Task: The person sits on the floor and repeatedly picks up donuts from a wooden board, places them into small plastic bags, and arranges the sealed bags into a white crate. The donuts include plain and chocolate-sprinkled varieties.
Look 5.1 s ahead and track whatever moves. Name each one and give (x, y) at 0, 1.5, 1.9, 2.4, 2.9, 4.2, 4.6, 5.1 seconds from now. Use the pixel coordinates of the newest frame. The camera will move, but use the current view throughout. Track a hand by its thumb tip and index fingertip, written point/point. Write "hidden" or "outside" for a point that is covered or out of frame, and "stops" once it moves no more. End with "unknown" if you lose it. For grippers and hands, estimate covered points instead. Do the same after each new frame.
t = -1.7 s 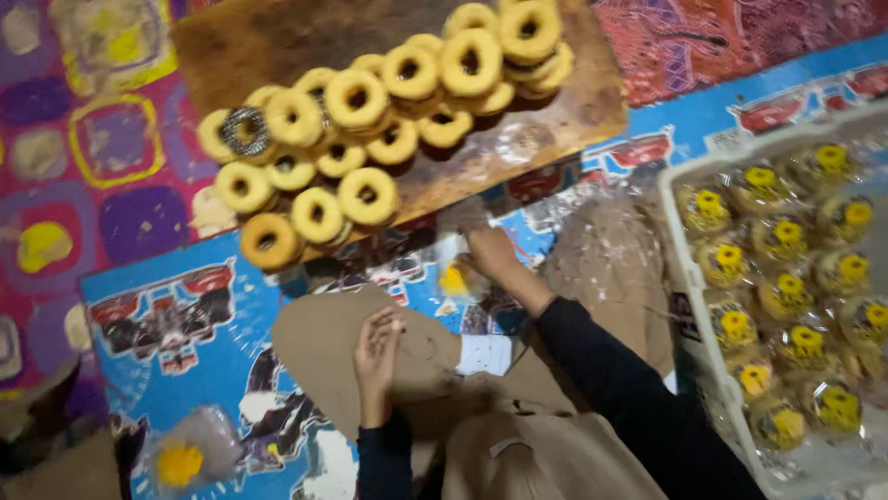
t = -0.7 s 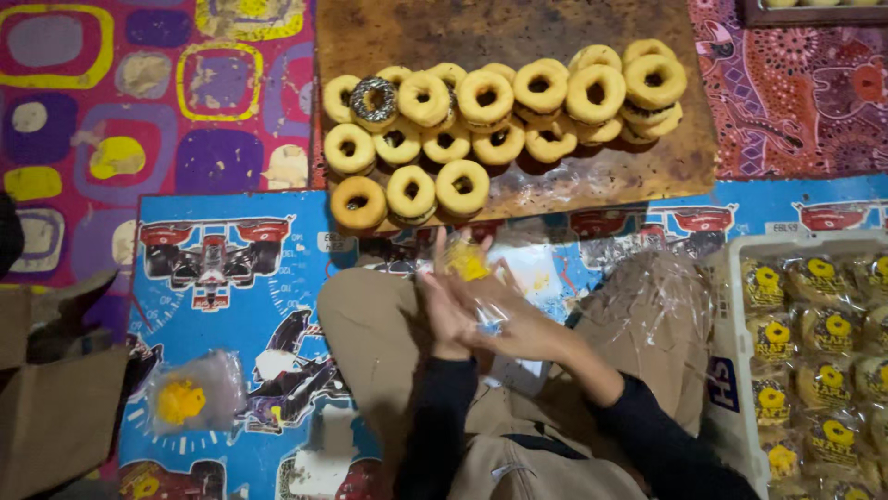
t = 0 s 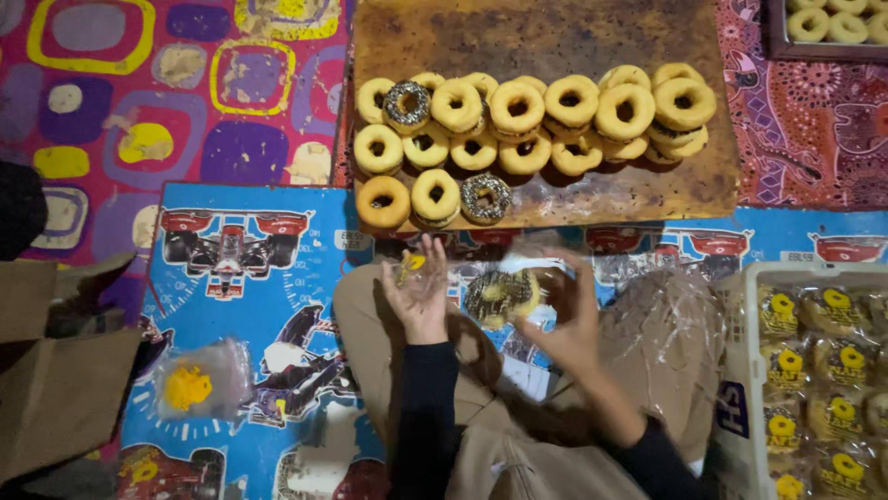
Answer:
chocolate-sprinkled donut: (501, 296) (523, 357) (464, 303) (470, 343) (420, 252) (464, 257) stops
chocolate-sprinkled donut: (484, 199) (484, 199) (484, 199) (484, 199) (484, 199) (484, 199) (486, 200) (449, 282)
small clear bag with yellow logo: (413, 269) (527, 355) (464, 293) (470, 334) (425, 254) (464, 257) stops
small clear bag with yellow logo: hidden (546, 280) (546, 280) (546, 280) (546, 280) (553, 257) (384, 276) (443, 279)
left hand: (382, 260)/(408, 249) (513, 342)/(514, 338) (447, 295)/(452, 265) (444, 292)/(455, 290) (410, 275)/(403, 274) (530, 306)/(525, 275) (358, 268)/(370, 254) (396, 268)/(410, 239)
right hand: (504, 307)/(544, 244) (538, 347)/(522, 320) (617, 284)/(609, 248) (472, 309)/(467, 270) (457, 272)/(451, 272) (515, 312)/(519, 265) (478, 224)/(508, 180) (453, 314)/(479, 253)

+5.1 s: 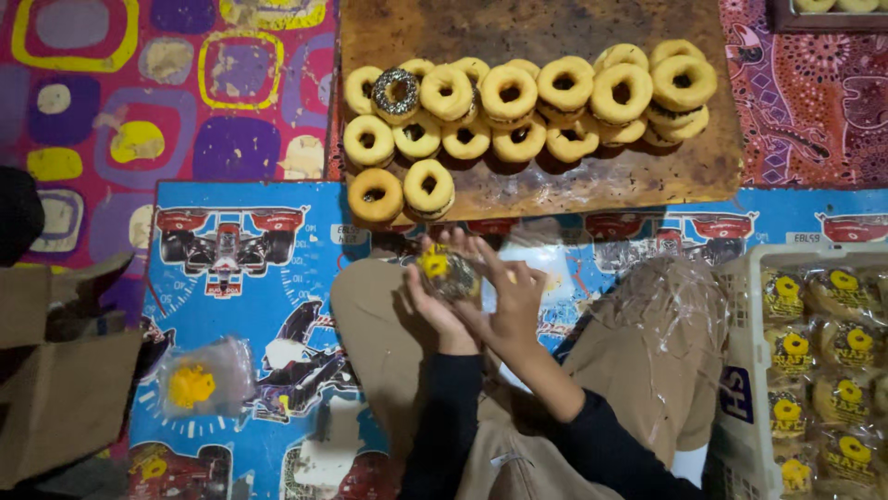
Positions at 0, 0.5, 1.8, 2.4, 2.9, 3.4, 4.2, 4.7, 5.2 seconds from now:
chocolate-sprinkled donut: (452, 275) (498, 339) (478, 333) (449, 338) (432, 312) (417, 296) (549, 300) (590, 339) outside
small clear bag with yellow logo: (444, 271) (500, 334) (478, 336) (448, 329) (432, 311) (417, 296) (549, 300) (591, 338) outside
left hand: (401, 261)/(415, 232) (466, 284)/(474, 275) (451, 290)/(458, 294) (427, 280)/(428, 283) (411, 325)/(399, 308) (392, 307)/(393, 311) (462, 264)/(472, 241) (548, 315)/(565, 328) (669, 338)/(675, 342)
right hand: (457, 307)/(483, 246) (487, 298)/(490, 284) (472, 339)/(475, 267) (466, 275)/(462, 285) (463, 302)/(461, 316) (445, 285)/(443, 291) (540, 320)/(547, 282) (589, 355)/(625, 279) outside

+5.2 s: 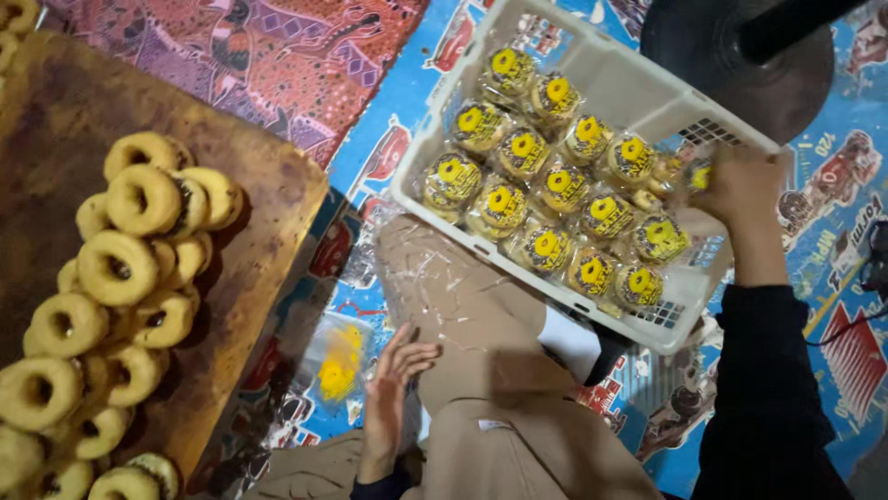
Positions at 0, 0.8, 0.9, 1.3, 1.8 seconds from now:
chocolate-sprinkled donut: (697, 176) (661, 198) stops
small clear bag with yellow logo: (697, 176) (661, 198) stops
white plastic crate: (586, 169) (586, 169) (586, 169) (586, 169) (570, 186)
left hand: (370, 380)/(408, 325) (292, 435)/(336, 383) (289, 436)/(333, 388) (288, 429)/(333, 379) (291, 390)/(329, 353)
right hand: (676, 196)/(708, 151) (515, 129)/(526, 79) (512, 123)/(524, 79) (483, 91)/(489, 68) (697, 258)/(721, 263)

